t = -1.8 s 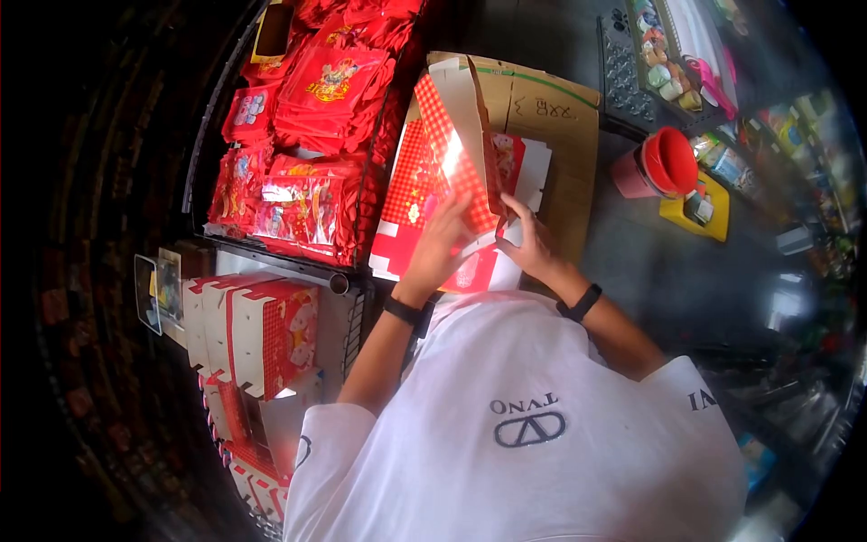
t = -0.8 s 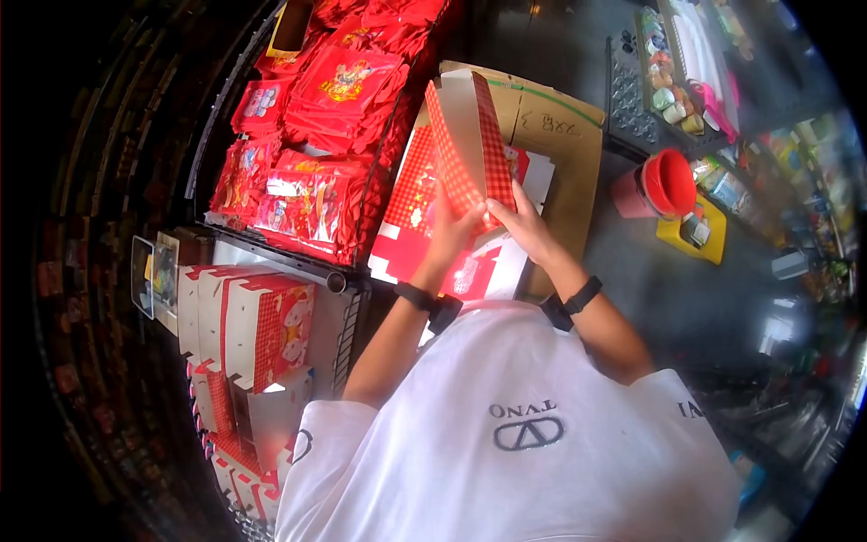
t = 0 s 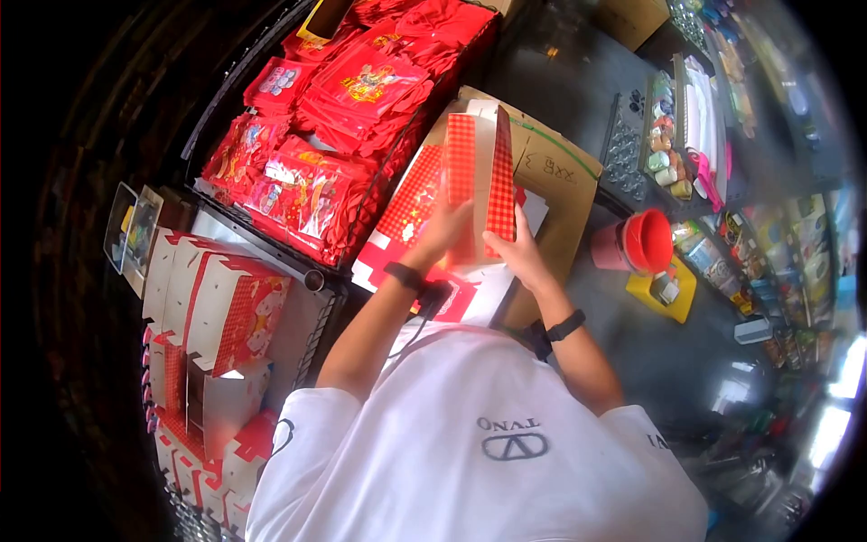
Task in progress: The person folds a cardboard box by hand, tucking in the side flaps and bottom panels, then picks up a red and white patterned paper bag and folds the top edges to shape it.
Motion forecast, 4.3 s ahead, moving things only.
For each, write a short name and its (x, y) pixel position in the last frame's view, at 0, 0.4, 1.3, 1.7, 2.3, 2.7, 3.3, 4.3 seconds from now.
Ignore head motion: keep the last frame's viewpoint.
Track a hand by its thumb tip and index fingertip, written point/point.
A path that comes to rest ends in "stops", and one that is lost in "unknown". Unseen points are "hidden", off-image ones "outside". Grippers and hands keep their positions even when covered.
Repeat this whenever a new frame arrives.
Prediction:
red checkered cardboard gift box: (478, 183) (474, 183) (478, 184) (477, 180) (479, 180) (478, 175) (485, 175) (499, 185)
left hand: (470, 201)/(463, 180) (459, 192)/(442, 167) (470, 214)/(465, 195) (477, 274)/(446, 207) (476, 262)/(466, 213) (477, 268)/(480, 231) (470, 257)/(473, 232) (466, 245)/(458, 208)
right hand: (485, 234)/(510, 197) (489, 239)/(512, 189) (489, 224)/(506, 189) (491, 223)/(511, 200) (490, 228)/(508, 195) (492, 229)/(511, 198) (497, 244)/(509, 211) (505, 256)/(509, 237)

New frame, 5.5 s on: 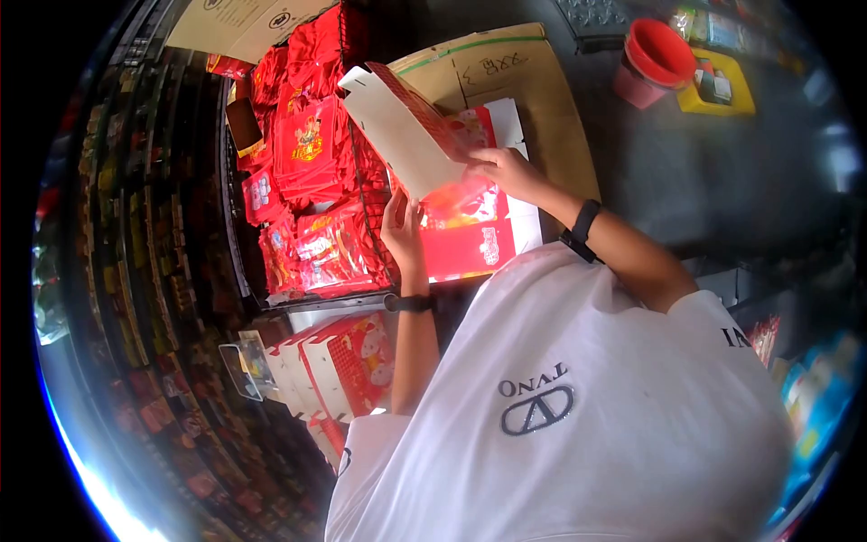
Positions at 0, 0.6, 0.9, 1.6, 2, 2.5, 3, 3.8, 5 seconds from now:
red checkered cardboard gift box: (409, 135) (402, 130) (394, 132) (387, 155) (427, 172) (438, 159) (438, 166) (439, 166) (440, 198)
left hand: (409, 200)/(394, 187) (442, 203)/(418, 184) (435, 196)/(426, 181) (451, 204)/(449, 193) (493, 211)/(507, 194) (509, 191)/(489, 148) (490, 185)/(480, 152) (495, 181)/(486, 163) (501, 168)/(503, 164)
right hand: (470, 171)/(465, 157) (460, 166)/(455, 147) (459, 175)/(451, 146) (479, 167)/(458, 159) (540, 170)/(511, 158) (522, 209)/(511, 147) (519, 195)/(518, 142) (521, 200)/(517, 142) (527, 176)/(532, 145)

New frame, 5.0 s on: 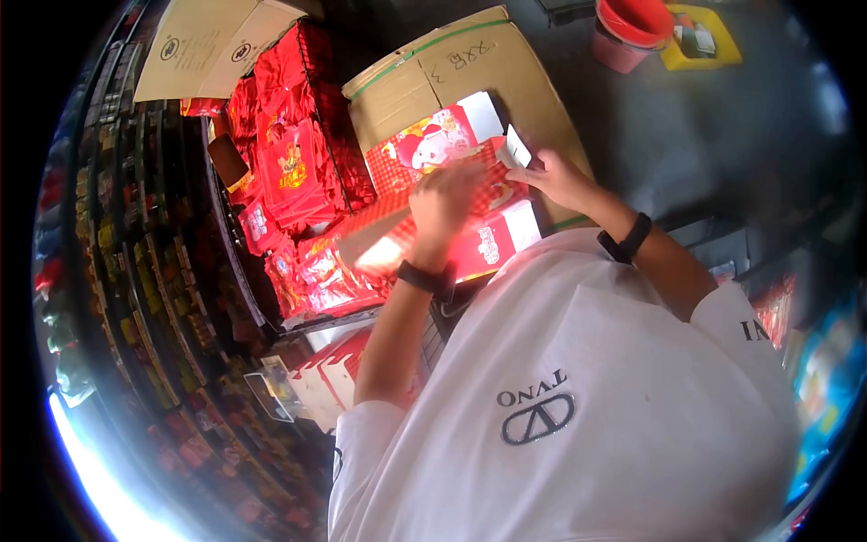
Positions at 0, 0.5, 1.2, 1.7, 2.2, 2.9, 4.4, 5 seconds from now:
red checkered cardboard gift box: (420, 217) (433, 227) (425, 232) (427, 212) (431, 206) (423, 215) (438, 230) (397, 187)
left hand: (477, 175)/(478, 171) (493, 191)/(494, 185) (471, 225)/(460, 207) (447, 246)/(429, 215) (461, 228)/(441, 194) (427, 272)/(396, 235) (445, 305)/(398, 304) (386, 291)/(316, 252)
right hand: (505, 179)/(507, 143) (520, 170)/(524, 134) (505, 193)/(488, 186) (497, 176)/(482, 174) (480, 196)/(456, 185) (465, 200)/(452, 196) (474, 193)/(463, 196) (484, 111)/(487, 103)

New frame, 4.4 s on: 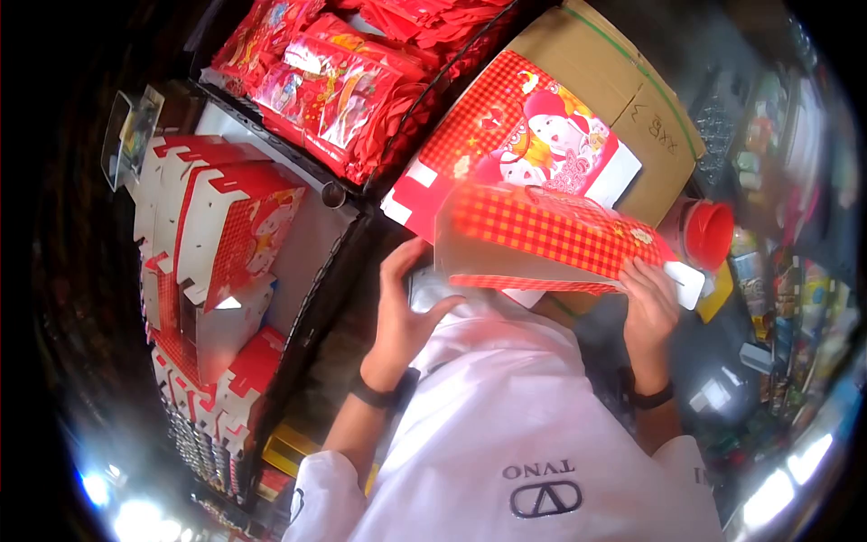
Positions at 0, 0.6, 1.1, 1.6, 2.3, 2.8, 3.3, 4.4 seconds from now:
red checkered cardboard gift box: (549, 241) (640, 219) (614, 231) (586, 237) (572, 222) (563, 225) (558, 225) (562, 220)
left hand: (462, 304)/(419, 249) (537, 311)/(517, 126) (547, 329)/(536, 158) (532, 296)/(521, 175) (499, 266)/(520, 141) (496, 236)/(471, 155) (482, 227)/(468, 166) (496, 201)/(479, 151)
right hand: (626, 280)/(625, 275) (709, 271)/(710, 264) (691, 270)/(693, 260) (672, 269)/(673, 259) (666, 267)/(666, 251) (659, 265)/(657, 253) (652, 264)/(652, 252) (647, 264)/(649, 251)

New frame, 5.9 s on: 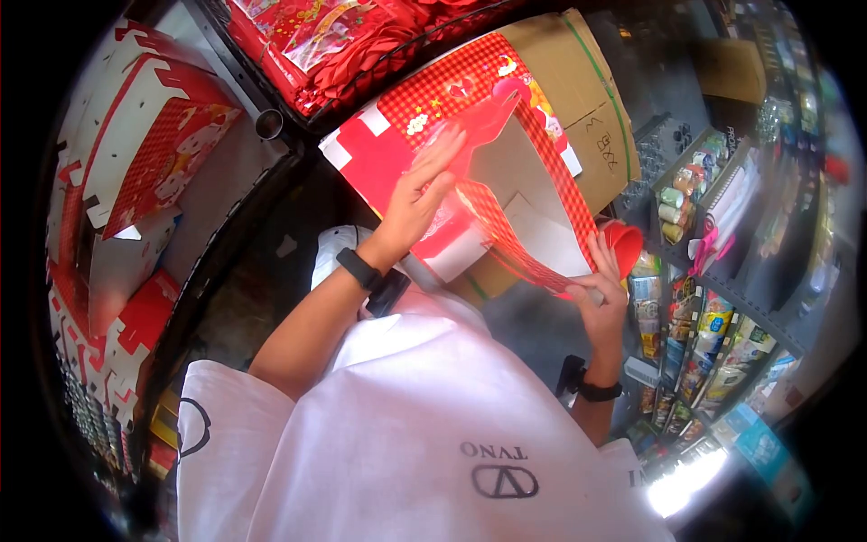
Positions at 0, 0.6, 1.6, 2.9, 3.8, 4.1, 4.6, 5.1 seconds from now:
red checkered cardboard gift box: (526, 201) (525, 198) (533, 187) (514, 211) (511, 210) (505, 211) (505, 215) (517, 220)
left hand: (458, 179)/(462, 135) (466, 178)/(466, 126) (489, 157)/(507, 87) (439, 223)/(479, 175) (425, 233)/(479, 159) (424, 231)/(472, 160) (427, 231)/(462, 169) (428, 229)/(468, 177)
right hand: (567, 284)/(570, 281) (570, 276)/(576, 271) (574, 267)/(580, 253) (580, 263)/(581, 262) (579, 260)/(580, 261) (580, 261)/(581, 261) (578, 265)/(579, 264) (555, 257)/(560, 257)

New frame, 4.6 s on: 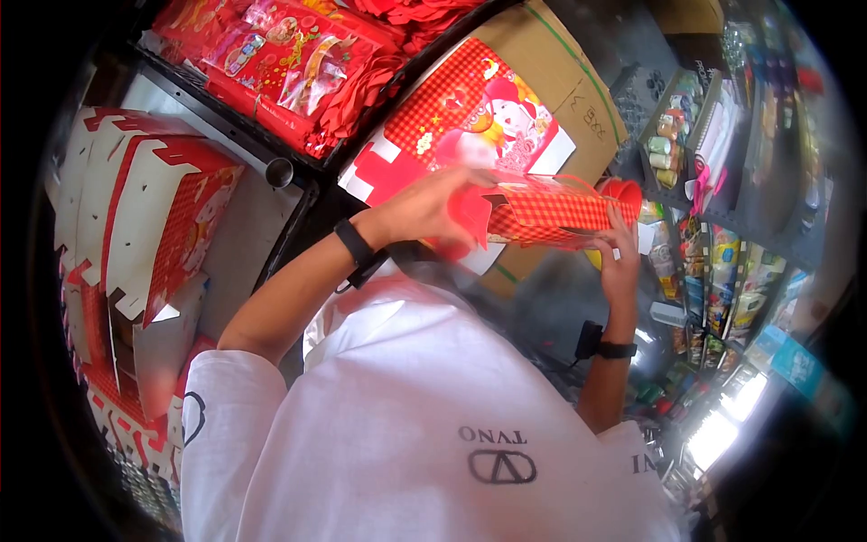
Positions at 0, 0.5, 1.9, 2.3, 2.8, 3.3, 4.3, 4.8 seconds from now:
red checkered cardboard gift box: (531, 213) (543, 215) (572, 191) (582, 200) (579, 204) (594, 201) (588, 194) (585, 192)
left hand: (473, 243)/(491, 184) (474, 241)/(496, 190) (482, 237)/(498, 232) (496, 247)/(503, 245) (497, 249)/(509, 248) (502, 256)/(519, 252) (509, 262)/(514, 259) (509, 267)/(519, 262)
right hand: (597, 239)/(598, 238) (578, 237)/(582, 236) (545, 252)/(591, 230) (504, 273)/(577, 252) (518, 276)/(575, 253) (559, 265)/(568, 242) (554, 273)/(587, 238) (558, 254)/(588, 221)

